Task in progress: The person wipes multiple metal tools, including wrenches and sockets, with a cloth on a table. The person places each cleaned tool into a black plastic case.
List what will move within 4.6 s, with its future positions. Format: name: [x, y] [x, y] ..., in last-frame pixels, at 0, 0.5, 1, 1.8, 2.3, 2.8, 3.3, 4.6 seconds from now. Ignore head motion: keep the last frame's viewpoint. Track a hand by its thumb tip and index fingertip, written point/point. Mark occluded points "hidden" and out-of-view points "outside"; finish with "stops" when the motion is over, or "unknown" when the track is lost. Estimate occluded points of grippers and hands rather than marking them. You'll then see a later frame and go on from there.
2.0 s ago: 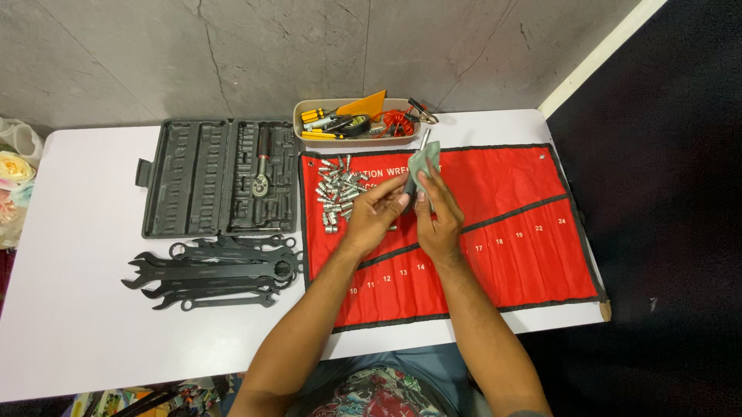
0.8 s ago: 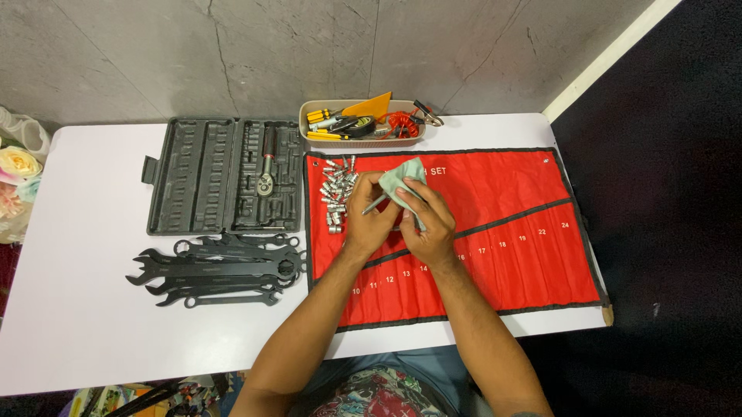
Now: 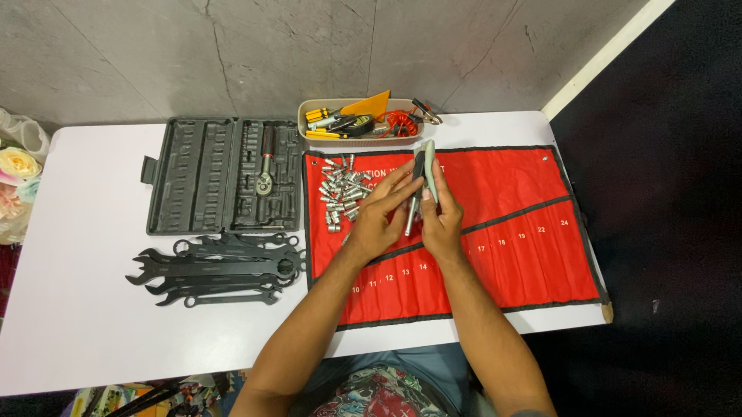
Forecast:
pale green cloth: [429, 169] [407, 177] [407, 195] [411, 167] [443, 162] [439, 155] [414, 173] [433, 163]
black-handled socket driver: [415, 191] [405, 194] [353, 167] [388, 184] [403, 160] [404, 168] [409, 160] [385, 179]
left hand: [405, 203]/[422, 179] [400, 190]/[400, 174] [339, 162]/[320, 141] [385, 179]/[391, 178] [374, 172]/[381, 180] [373, 171]/[378, 186] [395, 182]/[395, 180] [393, 184]/[389, 169]
right hand: [426, 191]/[436, 162] [417, 199]/[413, 173] [425, 203]/[408, 188] [407, 201]/[400, 173] [430, 190]/[439, 162] [431, 188]/[433, 156] [414, 194]/[419, 165] [435, 193]/[431, 166]

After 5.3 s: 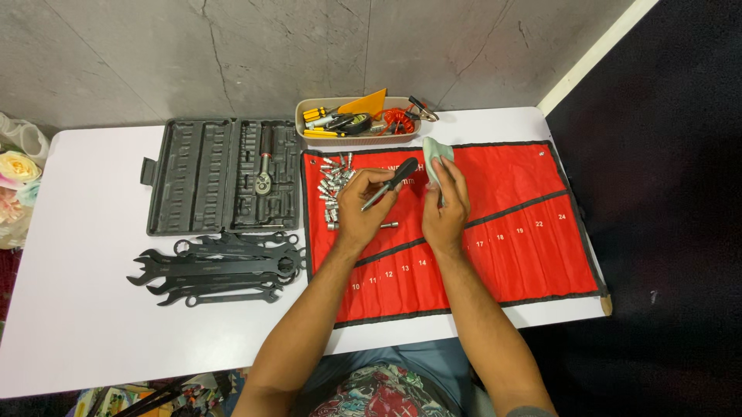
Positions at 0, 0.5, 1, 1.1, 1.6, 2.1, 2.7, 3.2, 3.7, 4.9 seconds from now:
pale green cloth: [436, 158] [431, 162] [417, 156] [420, 154] [400, 182] [410, 164] [448, 153] [406, 160] [424, 159] [436, 155]
black-handled socket driver: [391, 184] [393, 186] [412, 190] [417, 190] [389, 177] [384, 175] [384, 161] [385, 174] [391, 166] [396, 167]
left hand: [396, 189]/[392, 175] [398, 192]/[396, 178] [407, 201]/[416, 175] [401, 202]/[419, 176] [387, 175]/[373, 152] [383, 171]/[371, 171] [352, 162]/[364, 169] [373, 171]/[380, 173] [385, 177]/[377, 164] [380, 176]/[368, 164]
right hand: [436, 186]/[435, 159] [428, 185]/[431, 159] [422, 185]/[435, 157] [426, 184]/[437, 156] [417, 196]/[403, 178] [411, 200]/[405, 174] [437, 186]/[437, 155] [410, 197]/[397, 170] [424, 194]/[420, 167] [433, 187]/[435, 156]

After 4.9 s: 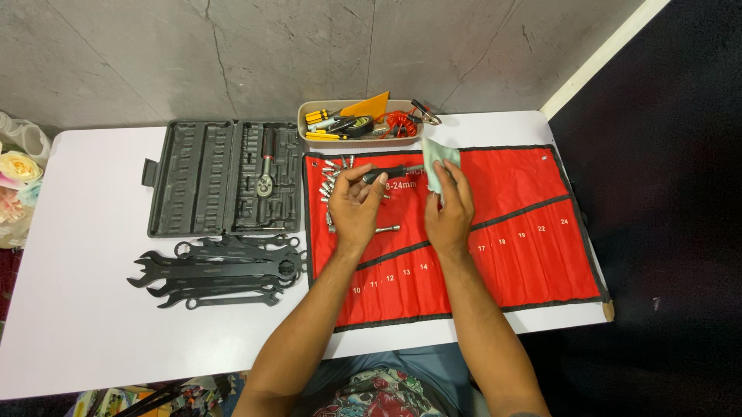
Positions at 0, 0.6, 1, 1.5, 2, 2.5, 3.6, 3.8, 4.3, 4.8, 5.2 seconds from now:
pale green cloth: [439, 160] [433, 160] [411, 168] [441, 163] [431, 158] [435, 159] [435, 160] stops
black-handled socket driver: [399, 171] [406, 175] [396, 189] [400, 167] [283, 137] [274, 145] [284, 163] [283, 161] stops
long chrome extension bar: hidden hidden hidden hidden [367, 217] [367, 217] [367, 217] [367, 217] [374, 218] [382, 219] [388, 201]
left hand: [383, 181]/[371, 169] [389, 188]/[389, 178] [390, 192]/[396, 182] [386, 184]/[384, 173] [281, 135]/[257, 129] [272, 123]/[254, 108] [287, 179]/[286, 152] [311, 174]/[311, 151] [378, 216]/[368, 201] [384, 222]/[382, 206] [385, 197]/[385, 186]
right hand: [435, 192]/[438, 161] [434, 192]/[432, 160] [420, 202]/[410, 174] [442, 192]/[442, 161] stops

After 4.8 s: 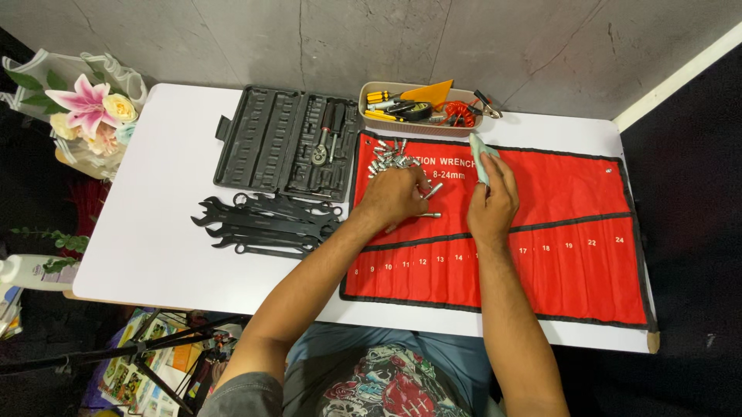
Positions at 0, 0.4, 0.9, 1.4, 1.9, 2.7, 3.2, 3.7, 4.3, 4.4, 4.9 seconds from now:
pale green cloth: [480, 155] [480, 155] [433, 156] [447, 151] [460, 149] [466, 151] [471, 147] [458, 145] [453, 149] [446, 150] [436, 160]
long chrome extension bar: [420, 202] [429, 185] [408, 167] [428, 166] [446, 180] [415, 153] [424, 155] [425, 152] [454, 144] [446, 140] [420, 145]
left hand: [420, 205]/[421, 189] [426, 179]/[428, 170] [416, 160]/[410, 157] [428, 169]/[426, 159] [442, 184]/[446, 161] [408, 149]/[417, 142] [411, 156]/[410, 151] [409, 155]/[408, 154] [441, 179]/[442, 158] [434, 178]/[435, 151] [436, 183]/[414, 131]
right hand: [486, 183]/[485, 154] [486, 184]/[485, 153] [435, 194]/[426, 164] [448, 191]/[437, 160] [462, 184]/[459, 151] [467, 186]/[466, 155] [463, 183]/[461, 149] [454, 183]/[447, 153] [452, 191]/[448, 155] [451, 192]/[441, 159] [448, 194]/[439, 167]

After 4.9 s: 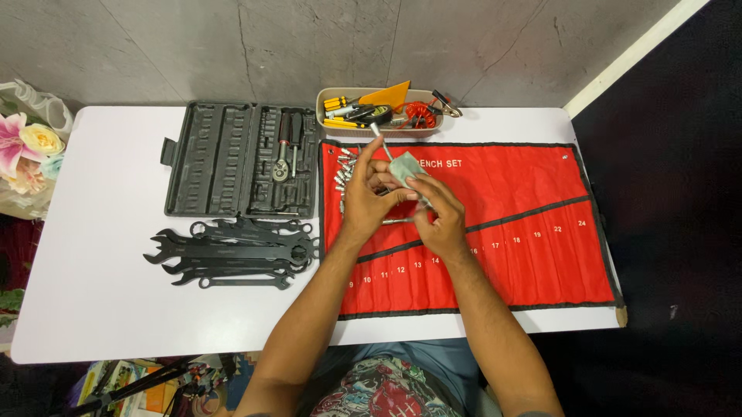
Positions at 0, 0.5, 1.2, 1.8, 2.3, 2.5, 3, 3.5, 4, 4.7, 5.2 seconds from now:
pale green cloth: [408, 171] [432, 179] [422, 155] [420, 157] [419, 157] [422, 157] [427, 163] [425, 165] [426, 160] stops
long chrome extension bar: [390, 156] [401, 169] [420, 157] [427, 155] [423, 147] [386, 151] [430, 176] [409, 169] [371, 152] [282, 148] [291, 160]
left hand: [411, 195]/[382, 143] [387, 166]/[375, 137] [415, 196]/[413, 182] [409, 183]/[408, 171] [410, 188]/[410, 172] [408, 188]/[412, 176] [419, 208]/[423, 191] [402, 182]/[390, 149] [351, 151]/[346, 143] [275, 156]/[265, 155] [288, 166]/[278, 169]
right hand: [423, 204]/[412, 179] [429, 187]/[432, 177] [425, 194]/[421, 166] [424, 197]/[415, 172] [424, 197]/[411, 172] [429, 196]/[419, 168] [424, 190]/[435, 170] [427, 186]/[428, 169] [430, 189]/[420, 164] [434, 186]/[428, 161] [434, 188]/[427, 164]

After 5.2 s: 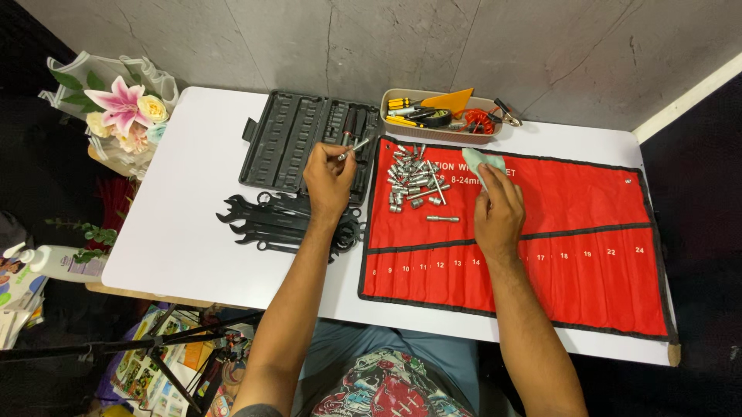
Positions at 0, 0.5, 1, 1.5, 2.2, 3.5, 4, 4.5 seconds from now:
long chrome extension bar: [354, 148] [361, 157] [368, 161] [368, 162] [360, 165] stops
thin chrome sliding bar: [437, 183] [437, 183] [437, 183] [437, 183] [437, 183] [466, 182] [456, 175] [473, 175]
left hand: [351, 151]/[343, 153] [359, 167]/[351, 166] [373, 194]/[366, 173] [370, 180]/[371, 173] [432, 188]/[439, 185] [467, 187]/[468, 166] [445, 174]/[453, 162] [459, 186]/[468, 171]
right hand: [485, 191]/[482, 166] [485, 191]/[482, 166] [485, 193]/[482, 167] [487, 191]/[484, 166] [486, 195]/[486, 168] [481, 193]/[481, 168] [468, 196]/[474, 168] [482, 189]/[499, 164]

